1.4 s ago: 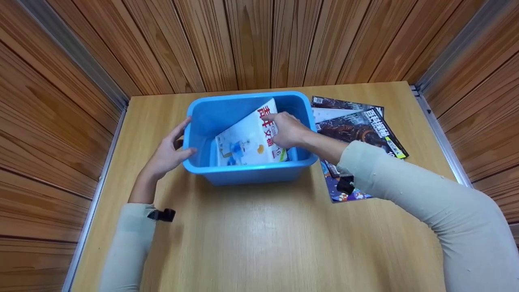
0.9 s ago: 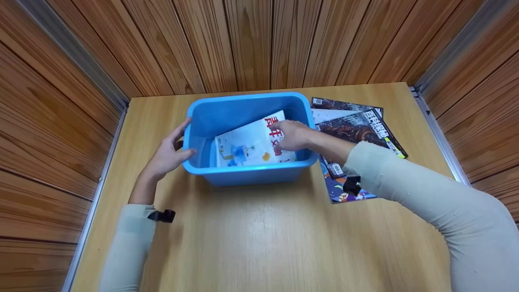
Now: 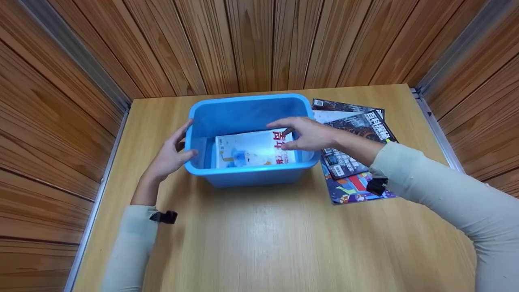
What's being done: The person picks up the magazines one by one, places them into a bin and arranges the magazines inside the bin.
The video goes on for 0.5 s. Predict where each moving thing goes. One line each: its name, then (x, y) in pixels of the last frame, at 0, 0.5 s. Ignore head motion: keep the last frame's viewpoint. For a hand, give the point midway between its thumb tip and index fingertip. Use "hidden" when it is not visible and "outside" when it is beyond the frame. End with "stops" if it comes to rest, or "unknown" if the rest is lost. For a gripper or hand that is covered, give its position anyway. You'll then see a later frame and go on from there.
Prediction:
right hand: (276, 138) (292, 125)

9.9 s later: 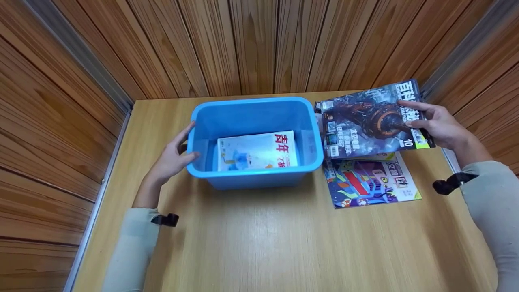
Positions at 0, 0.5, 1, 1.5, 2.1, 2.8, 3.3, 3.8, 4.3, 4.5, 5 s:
left hand: (201, 137) (199, 150) (201, 168) (207, 191) (225, 231) (245, 236) (252, 228) (261, 206) (273, 189) (277, 179) (288, 167)

